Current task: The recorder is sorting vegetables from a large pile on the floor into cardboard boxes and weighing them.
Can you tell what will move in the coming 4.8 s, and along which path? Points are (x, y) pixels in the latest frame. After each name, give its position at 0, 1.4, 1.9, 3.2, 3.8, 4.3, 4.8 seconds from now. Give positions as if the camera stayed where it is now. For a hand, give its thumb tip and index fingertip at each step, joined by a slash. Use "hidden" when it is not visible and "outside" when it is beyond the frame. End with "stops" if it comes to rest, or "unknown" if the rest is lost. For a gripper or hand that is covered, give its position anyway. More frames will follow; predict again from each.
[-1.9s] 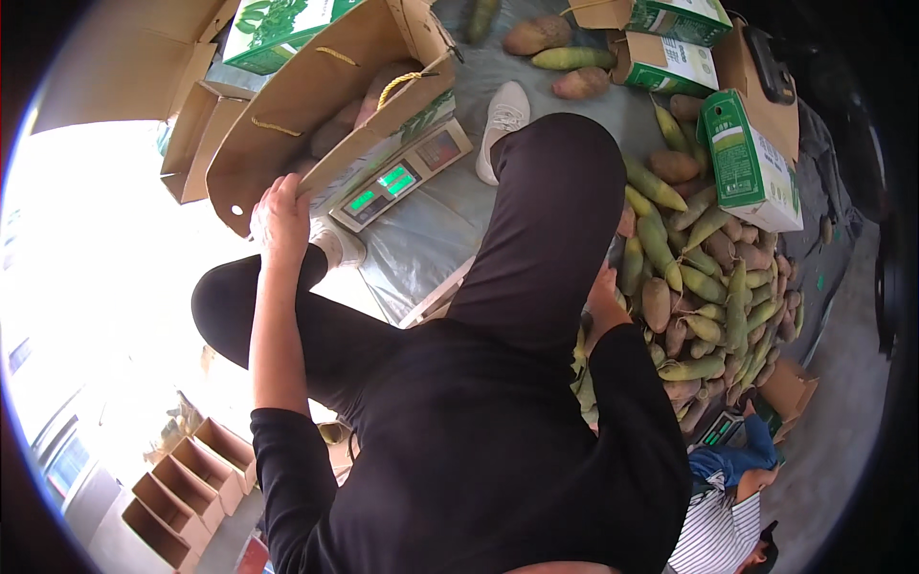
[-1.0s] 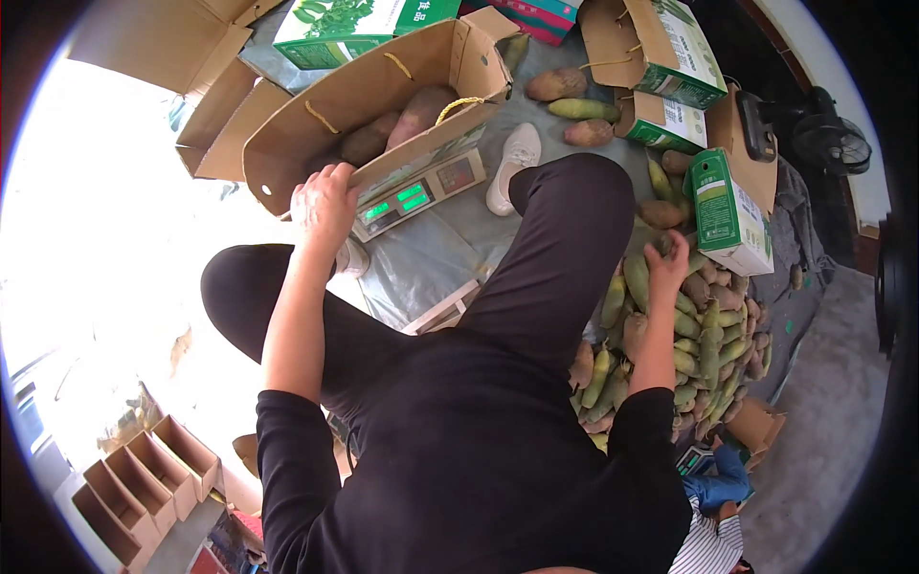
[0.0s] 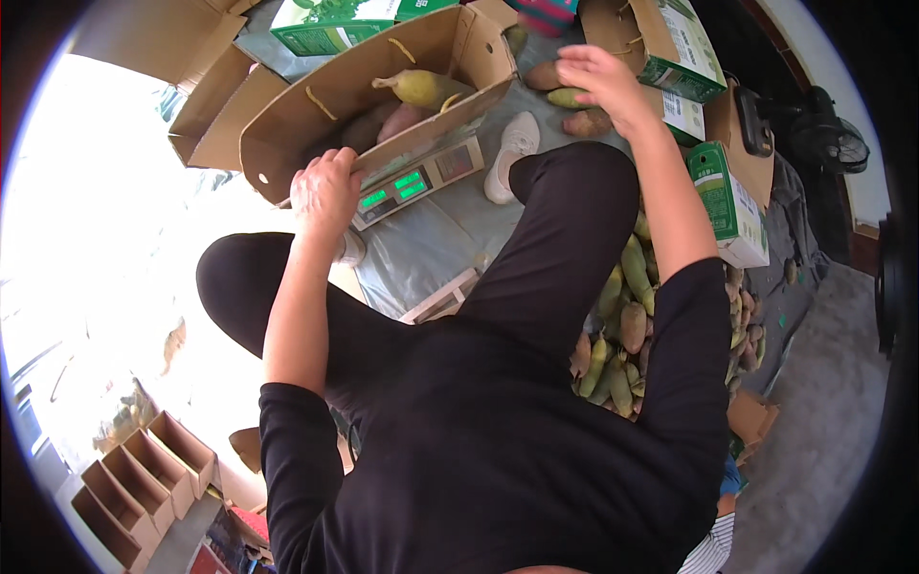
long reddish-brown radish: (632, 326) (632, 325) (626, 326) (396, 86) (337, 127) stops
left hand: (358, 173)/(349, 166) (328, 181)/(328, 149) (304, 201)/(296, 170) (320, 207)/(314, 177) (321, 203)/(317, 175) (307, 205)/(301, 178) (312, 200)/(307, 173)
right hand: (563, 67)/(562, 55) (626, 318)/(645, 305) (622, 322)/(636, 307) (396, 112)/(380, 59) (459, 63)/(453, 30) (602, 217)/(603, 206) (561, 272)/(559, 263)

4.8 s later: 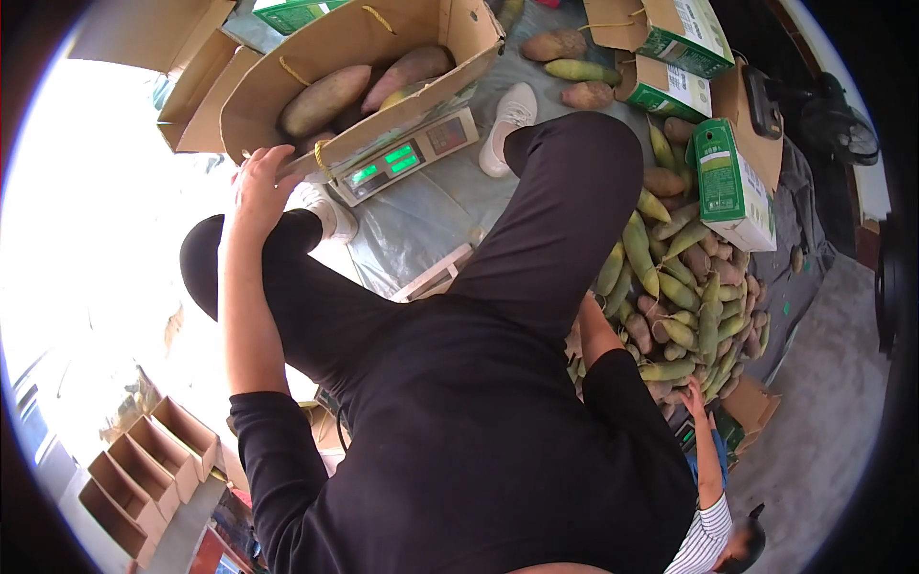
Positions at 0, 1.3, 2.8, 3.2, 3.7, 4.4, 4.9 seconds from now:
open carton with yellow rope handles: (359, 86) (347, 73) (356, 82) (319, 98) (190, 167) (268, 343) (263, 357)
left hand: (295, 177)/(289, 150) (232, 137)/(228, 160) (271, 148)/(266, 158) (236, 150)/(234, 160) (163, 224)/(170, 228) (219, 388)/(219, 392) (232, 329)/(223, 324)
right hand: (561, 248)/(560, 238) (482, 24)/(512, 32) (474, 11)/(500, 13) (458, 8)/(487, 10) (295, 19)/(326, 7) (282, 297)/(288, 278) (191, 200)/(205, 193)

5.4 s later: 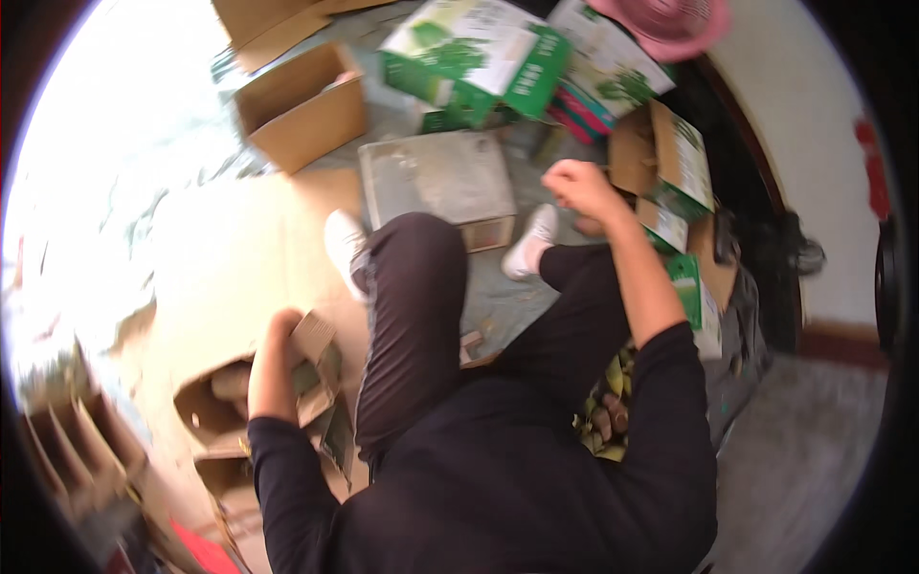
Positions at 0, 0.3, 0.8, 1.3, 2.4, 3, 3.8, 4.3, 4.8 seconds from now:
open carton with yellow rope handles: (251, 390) (264, 391) (267, 399) (309, 416) stops
green and white carton with rope handles: (695, 304) (695, 304) (695, 304) (695, 304) (695, 304) (696, 315) (707, 344) (717, 355) (716, 356)
left hand: (310, 329)/(303, 330) (297, 336)/(299, 345) (300, 337)/(302, 333) (359, 194)/(362, 179) (385, 180)/(379, 179) (408, 180)/(396, 182) (385, 182)/(372, 181) (378, 182)/(370, 176) (374, 180)/(361, 180)
right hand: (546, 180)/(547, 185) (535, 212)/(540, 210) (530, 213)/(530, 209) (637, 176)/(626, 176) (645, 297)/(648, 294) (662, 273)/(676, 275) (683, 313)/(694, 331) (705, 336)/(708, 350) (707, 334)/(712, 348)

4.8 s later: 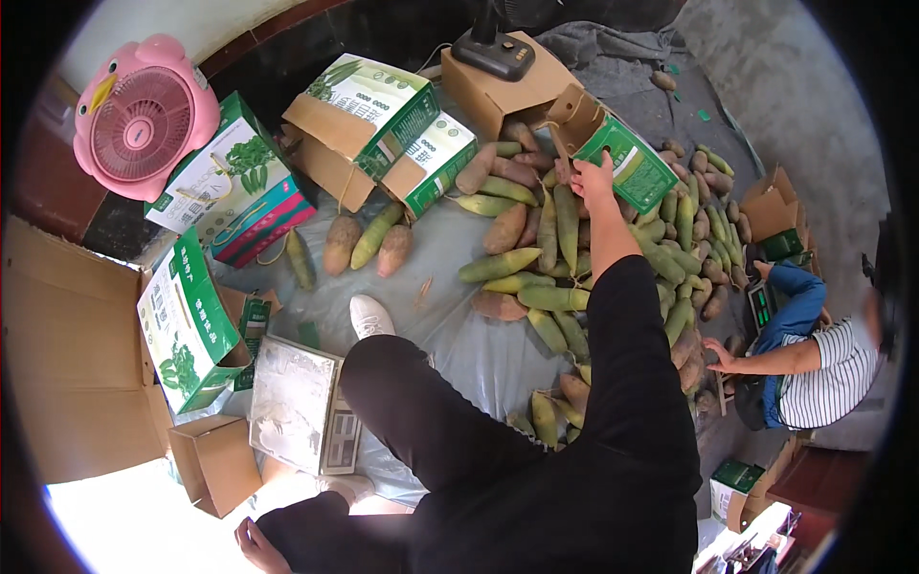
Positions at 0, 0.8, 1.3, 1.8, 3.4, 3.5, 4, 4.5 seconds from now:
green and white carton with rope handles: (615, 154) (609, 152) (599, 177) (382, 198) (242, 484) (243, 480) (274, 447) (282, 442)
left hand: (248, 524)/(250, 522) (247, 519)/(247, 516) (251, 527)/(249, 522) (258, 525)/(241, 514) (247, 487)/(244, 478) (245, 481)/(227, 469) (297, 476)/(282, 460) (282, 471)/(276, 466)
right hand: (575, 161)/(602, 153) (583, 174)/(593, 172) (598, 176)/(603, 180) (542, 126)/(540, 142) (325, 276)/(322, 270) (388, 254)/(384, 248) (549, 373)/(549, 375) (594, 374)/(598, 363)

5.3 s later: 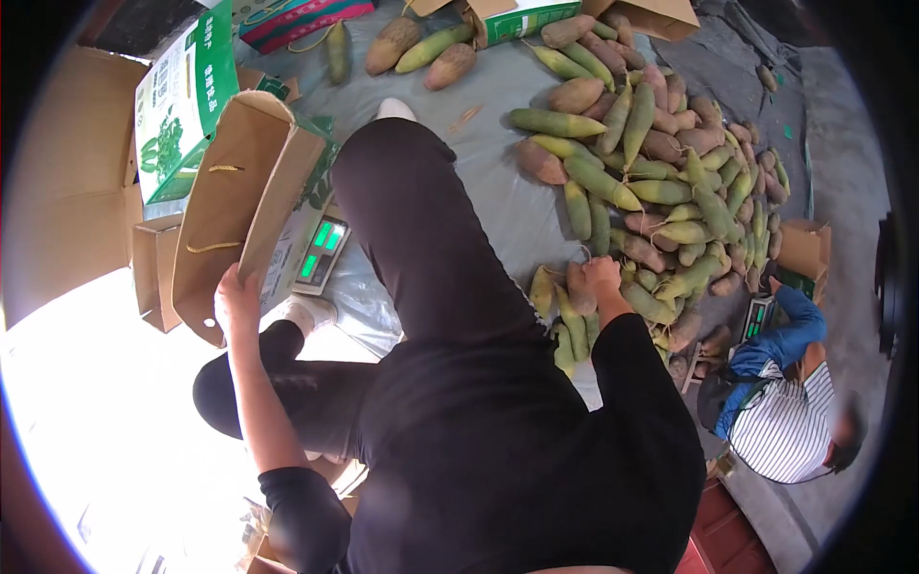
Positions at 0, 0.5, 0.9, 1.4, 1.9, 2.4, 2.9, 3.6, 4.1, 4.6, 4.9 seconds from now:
green and white carton with rope handles: (251, 215) (244, 218) (232, 228) (235, 225) (236, 231) (243, 233) (230, 234) (233, 229) (229, 229) (224, 233) (236, 223)
green radish: (600, 280) (601, 221) (476, 73) (222, 239) (245, 235) stops
oval reddish-brown radish: (579, 288) (579, 288) (579, 288) (579, 288) (579, 288) (579, 288) (564, 274) (546, 239) (342, 60) (229, 204) hidden
left hand: (252, 275)/(245, 267) (254, 275)/(244, 266) (251, 283)/(243, 274) (255, 277)/(247, 270) (251, 281)/(238, 273) (246, 287)/(237, 280) (245, 296)/(235, 289) (257, 291)/(250, 286) (253, 287)/(243, 280) (252, 287)/(240, 278) (247, 284)/(236, 277)
right hand: (581, 269)/(590, 266) (590, 218)/(591, 227) (509, 54)/(487, 53) (191, 224)/(201, 228) (366, 68)/(362, 67) (573, 251)/(579, 246) (562, 295)/(586, 280) (550, 244)/(556, 233) (380, 89)/(379, 20) (246, 191)/(220, 169) (276, 134)/(257, 97)

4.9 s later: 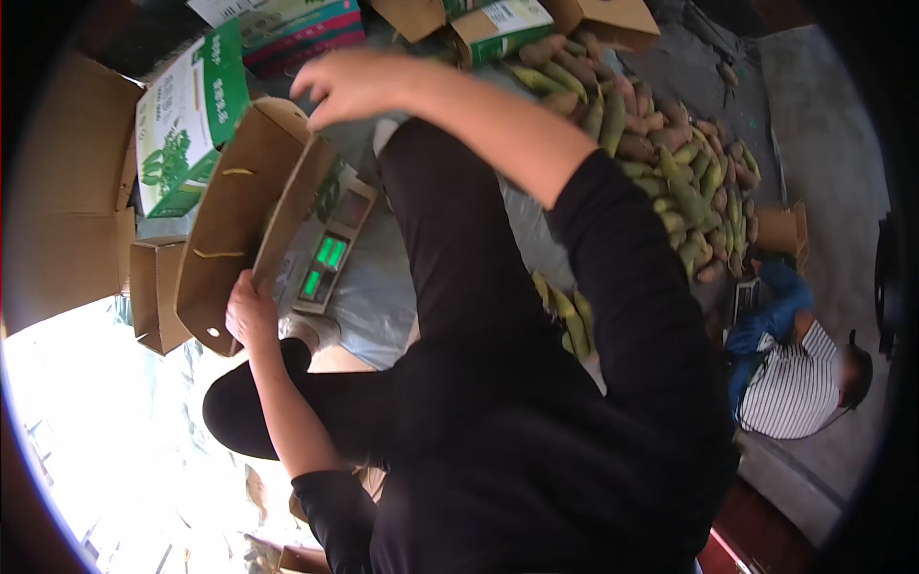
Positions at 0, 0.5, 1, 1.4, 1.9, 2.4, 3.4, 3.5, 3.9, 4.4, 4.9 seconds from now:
short yellow-green radish: (540, 291) (540, 291) (540, 291) (536, 306) (546, 291) (539, 203) (265, 233) (265, 233) hidden hidden hidden
right hand: (315, 126)/(296, 94) (538, 236)/(543, 229) (541, 287)/(550, 278) (527, 289)/(534, 275) (533, 278)/(530, 281) (552, 192)/(542, 187) (225, 155)/(217, 154) (281, 98)/(270, 99) (528, 183)/(527, 184) (603, 274)/(612, 262) (602, 304)/(623, 281)

